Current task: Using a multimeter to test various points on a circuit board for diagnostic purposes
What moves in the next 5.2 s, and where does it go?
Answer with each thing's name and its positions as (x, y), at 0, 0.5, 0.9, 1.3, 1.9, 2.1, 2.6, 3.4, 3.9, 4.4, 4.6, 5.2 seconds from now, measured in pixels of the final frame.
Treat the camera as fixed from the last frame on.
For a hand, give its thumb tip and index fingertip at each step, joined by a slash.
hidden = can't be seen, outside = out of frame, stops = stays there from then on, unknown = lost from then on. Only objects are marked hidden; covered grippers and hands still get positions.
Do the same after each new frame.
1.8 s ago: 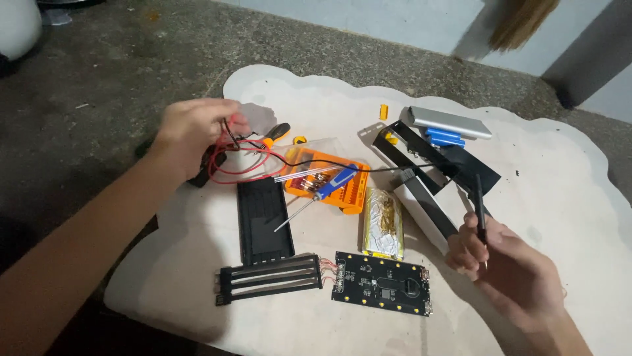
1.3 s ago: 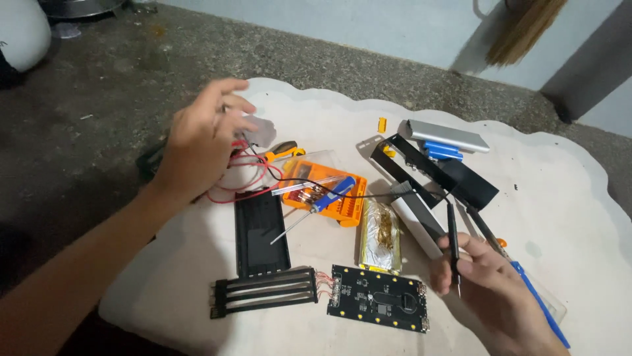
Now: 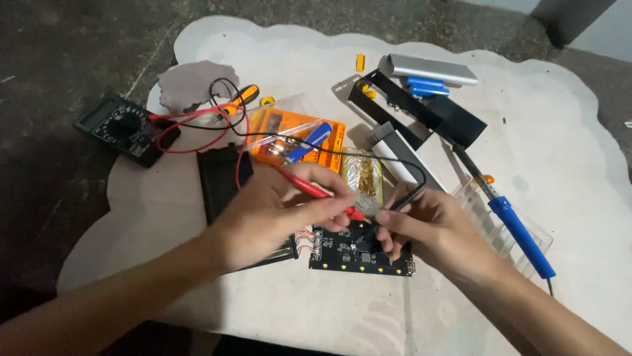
red multimeter probe with lead: (316, 192) (325, 185) (325, 183) (324, 193) (327, 195) (326, 197) (326, 199) stops
black multimeter probe with lead: (397, 207) (408, 198) (407, 197) (400, 204) (402, 212) (402, 215) stops
left hand: (347, 206)/(351, 197) (342, 190)/(344, 190) (342, 187)/(343, 187) (341, 197)/(344, 194) (343, 197)/(345, 197) (342, 199)/(344, 198) (340, 201)/(344, 200) (343, 202)/(345, 201) (351, 202)/(351, 208) (349, 203)/(354, 206) (349, 201)/(352, 209) (348, 201)/(351, 211)
right hand: (376, 219)/(381, 225) (388, 203)/(390, 212) (388, 204)/(388, 210) (382, 211)/(382, 218) (385, 218)/(384, 224) (384, 221)/(383, 230) stops

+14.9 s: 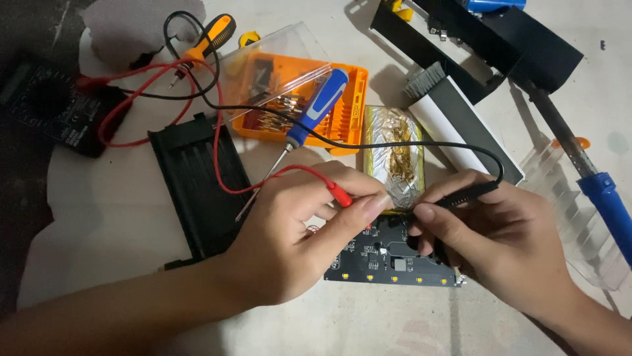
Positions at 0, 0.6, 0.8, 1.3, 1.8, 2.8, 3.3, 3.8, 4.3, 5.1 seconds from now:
left hand: (376, 205)/(386, 208) (376, 205)/(386, 208) (377, 206)/(388, 208) (377, 202)/(383, 210) (377, 207)/(387, 212) (384, 210)/(388, 216) (385, 211)/(390, 221) (384, 209)/(386, 222) (382, 205)/(384, 218) (383, 205)/(387, 216)
right hand: (423, 210)/(421, 216) (423, 211)/(419, 216) (421, 211)/(420, 217) (423, 212)/(422, 216) (420, 215)/(419, 221) (419, 221)/(417, 226) (420, 223)/(417, 223) (421, 223)/(416, 225) (421, 219)/(420, 222) (424, 217)/(422, 220)

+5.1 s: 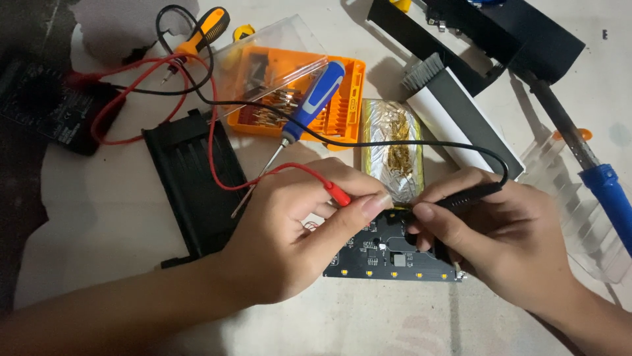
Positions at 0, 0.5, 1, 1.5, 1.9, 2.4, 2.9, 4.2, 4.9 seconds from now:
red multimeter probe with lead: (345, 200) (347, 204) (361, 211) stops
left hand: (379, 199)/(385, 211) (383, 207)/(388, 213) (395, 235)/(407, 184) (393, 225)/(403, 179) (395, 226)/(405, 185) (395, 227)/(405, 186) (397, 227)/(411, 193) (400, 229)/(411, 200) (399, 226)/(407, 200)
right hand: (423, 212)/(421, 215) (420, 216)/(417, 216) (417, 231)/(410, 213) (424, 215)/(414, 206) (422, 224)/(415, 209) (422, 224)/(415, 214) (419, 225)/(416, 213) (420, 220)/(415, 217) (420, 215)/(414, 220)

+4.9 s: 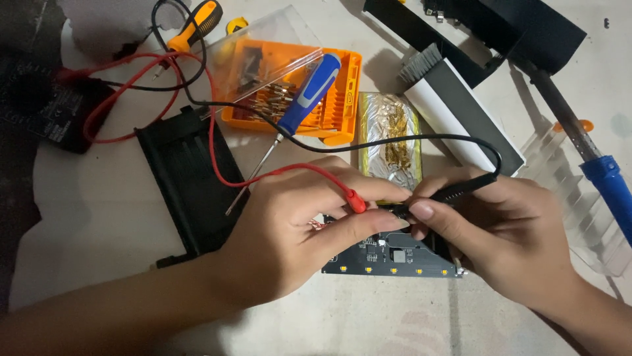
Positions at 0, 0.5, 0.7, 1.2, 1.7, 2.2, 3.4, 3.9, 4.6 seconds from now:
black multimeter probe with lead: (443, 194) (445, 195) (443, 197) (443, 198) (443, 200) (445, 200) (446, 207) stops
left hand: (396, 221)/(404, 195) (399, 224)/(404, 193) (396, 225)/(403, 194) (397, 225)/(404, 195) (397, 227)/(404, 196) (398, 224)/(405, 196) (399, 224)/(404, 202) (400, 227)/(404, 208) (394, 224)/(404, 214)

